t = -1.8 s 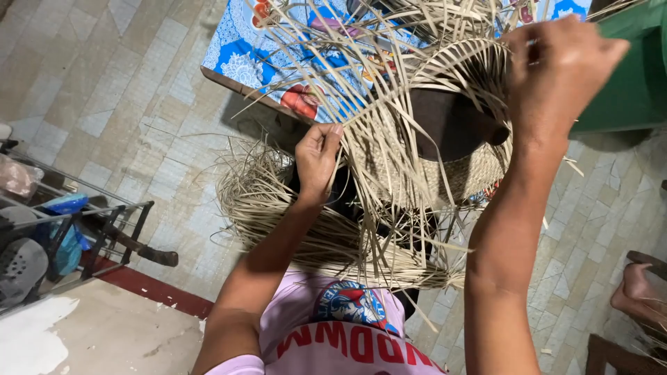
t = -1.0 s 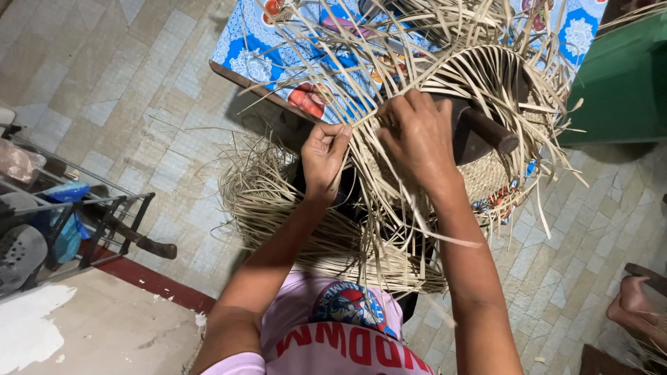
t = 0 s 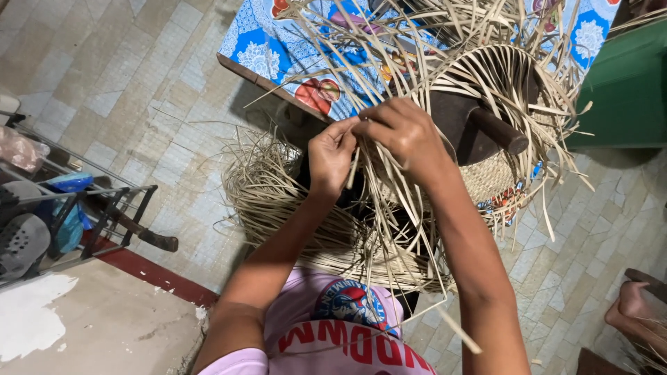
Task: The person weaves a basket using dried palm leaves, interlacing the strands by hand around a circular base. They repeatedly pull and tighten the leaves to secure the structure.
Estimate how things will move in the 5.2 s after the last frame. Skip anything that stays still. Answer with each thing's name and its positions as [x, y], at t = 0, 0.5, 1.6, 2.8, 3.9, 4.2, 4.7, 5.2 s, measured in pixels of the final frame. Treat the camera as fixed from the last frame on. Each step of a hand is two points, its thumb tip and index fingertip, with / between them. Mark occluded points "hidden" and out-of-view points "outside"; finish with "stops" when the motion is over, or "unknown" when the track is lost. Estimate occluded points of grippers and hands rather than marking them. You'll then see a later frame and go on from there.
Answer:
partly woven palm-leaf basket: [477, 179] [483, 177] [482, 179] [483, 180] [482, 180] [463, 186] [467, 190] [471, 192]
left hand: [352, 132]/[358, 115] [359, 130]/[361, 113] [360, 126]/[367, 122] [371, 122]/[373, 112] [366, 123]/[365, 132] [377, 118]/[372, 130] [388, 131]/[373, 116] [425, 118]/[402, 113]
right hand: [359, 134]/[360, 130] [378, 134]/[370, 124] [370, 133]/[368, 130] [372, 116]/[377, 107] [386, 118]/[394, 119] [378, 149]/[376, 142] [356, 182]/[422, 113] [372, 214]/[410, 162]

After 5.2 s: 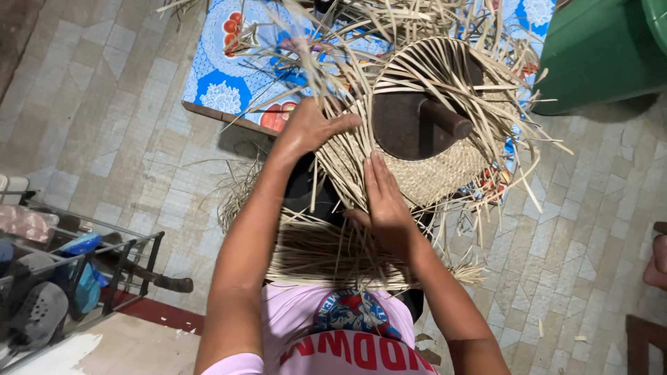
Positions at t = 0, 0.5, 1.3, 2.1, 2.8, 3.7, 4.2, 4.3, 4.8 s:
partly woven palm-leaf basket: [425, 177] [423, 177] [431, 179] [380, 174] [387, 175] [423, 180] [421, 177] [421, 177] [416, 177]
left hand: [363, 117]/[346, 117] [367, 101]/[346, 101] [371, 96]/[346, 99] [375, 99]/[360, 100] [384, 87]/[363, 91] [374, 100]/[356, 90] [372, 94]/[348, 89] [373, 98]/[344, 92] [355, 101]/[345, 101]
right hand: [340, 217]/[364, 161] [412, 243]/[394, 202] [435, 240]/[438, 248] [379, 94]/[370, 89] [368, 108]/[377, 94] [286, 160]/[286, 161] [285, 165]/[282, 165] [290, 165]/[290, 168] [286, 164]/[289, 166]

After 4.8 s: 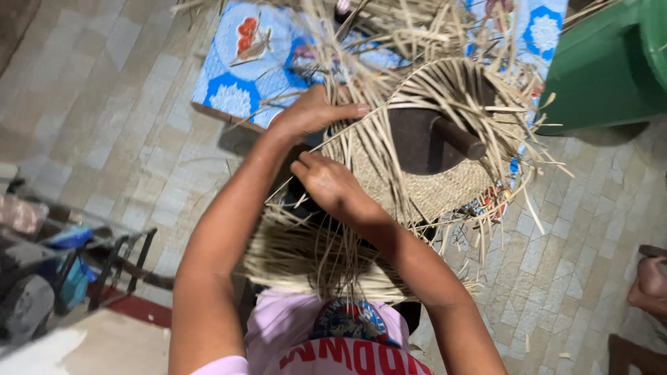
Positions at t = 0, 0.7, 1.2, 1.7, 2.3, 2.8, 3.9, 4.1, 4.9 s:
partly woven palm-leaf basket: [425, 192] [422, 189] [440, 187] [438, 187] [392, 189] [391, 196] [380, 199] [383, 197] [385, 197]
left hand: [371, 113]/[360, 113] [315, 144]/[318, 140] [320, 149]/[320, 145] [325, 145]/[328, 140] [316, 141]/[320, 142] [316, 142]/[320, 144] [326, 140]/[332, 115] [325, 158]/[328, 137] [326, 143]/[333, 138]
right hand: [297, 171]/[299, 172] [292, 171]/[287, 166] [327, 137]/[338, 136] [327, 135]/[340, 135] [393, 145]/[399, 118] [341, 143]/[335, 146] [327, 132]/[321, 131] [329, 151]/[338, 146] [330, 145]/[328, 142]

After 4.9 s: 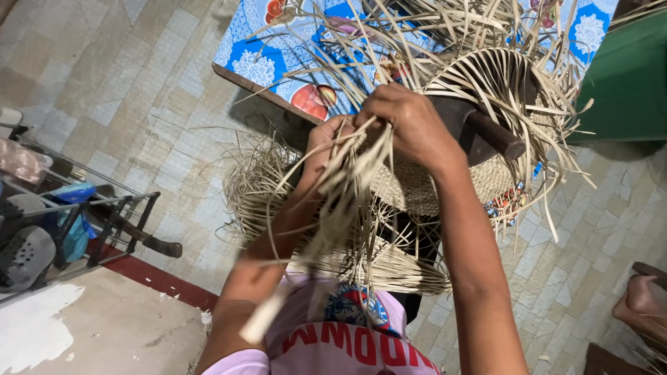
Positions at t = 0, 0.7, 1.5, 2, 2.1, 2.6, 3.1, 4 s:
left hand: [355, 124]/[362, 120] [368, 120]/[369, 123] [370, 120]/[370, 131] [345, 153]/[338, 134] [372, 127]/[373, 118] [369, 122]/[349, 139] [371, 119]/[373, 124] [372, 118]/[365, 130]
right hand: [363, 127]/[362, 124] [368, 142]/[371, 135] [378, 151]/[374, 132] [370, 106]/[371, 86] [370, 111]/[368, 89] [375, 106]/[391, 113] [379, 145]/[378, 138] [363, 110]/[371, 104]

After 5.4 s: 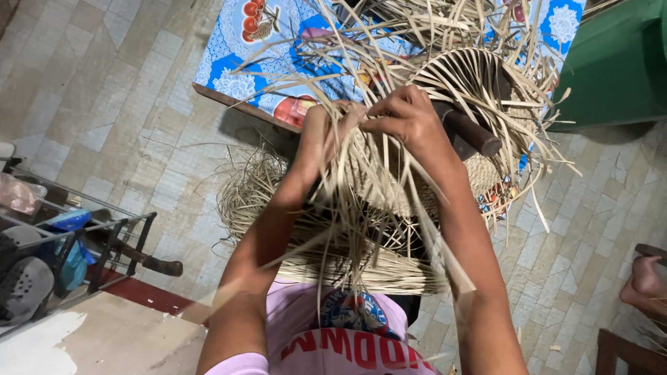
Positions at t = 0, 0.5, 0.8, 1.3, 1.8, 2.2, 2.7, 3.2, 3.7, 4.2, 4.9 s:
left hand: [364, 124]/[367, 119] [336, 160]/[368, 107] [364, 110]/[358, 109] [361, 108]/[358, 117] [371, 111]/[365, 104] [371, 110]/[364, 106] [330, 99]/[346, 100] [374, 97]/[364, 108] [379, 101]/[369, 101] [377, 104]/[363, 114] [380, 102]/[369, 102]
right hand: [367, 134]/[365, 130] [383, 81]/[373, 99] [370, 100]/[375, 95] [379, 137]/[379, 128] [385, 90]/[378, 84] [371, 96]/[373, 75] [373, 107]/[373, 93] [376, 113]/[377, 113] [381, 93]/[386, 94] [387, 104]/[385, 102] [392, 115]/[393, 119]

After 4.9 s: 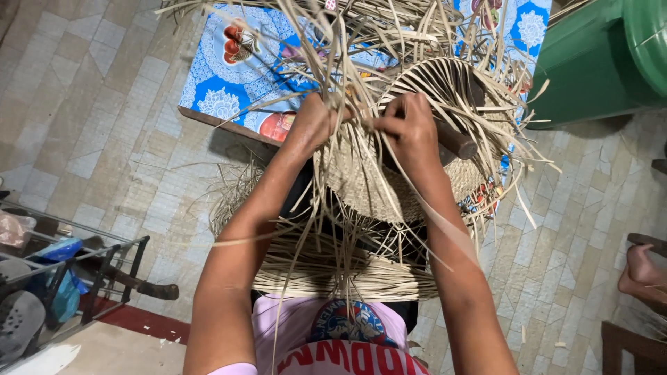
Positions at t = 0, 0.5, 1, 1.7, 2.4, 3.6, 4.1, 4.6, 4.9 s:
partly woven palm-leaf basket: [377, 190] [377, 191] [382, 191] [381, 191] [383, 190] [386, 191] [381, 194] [388, 195] [394, 196]
left hand: [358, 113]/[349, 113] [360, 113]/[351, 121] [364, 116]/[358, 119] [360, 109]/[359, 108] [381, 108]/[369, 105] [364, 109]/[365, 104] [374, 103]/[369, 99] [383, 107]/[373, 99] [390, 105]/[383, 99]
right hand: [371, 124]/[372, 128] [381, 120]/[374, 122] [379, 115]/[381, 118] [367, 103]/[371, 103] [398, 96]/[388, 93] [367, 70]/[372, 79] [375, 151]/[372, 149] [396, 117]/[399, 117] [399, 118]/[402, 120]

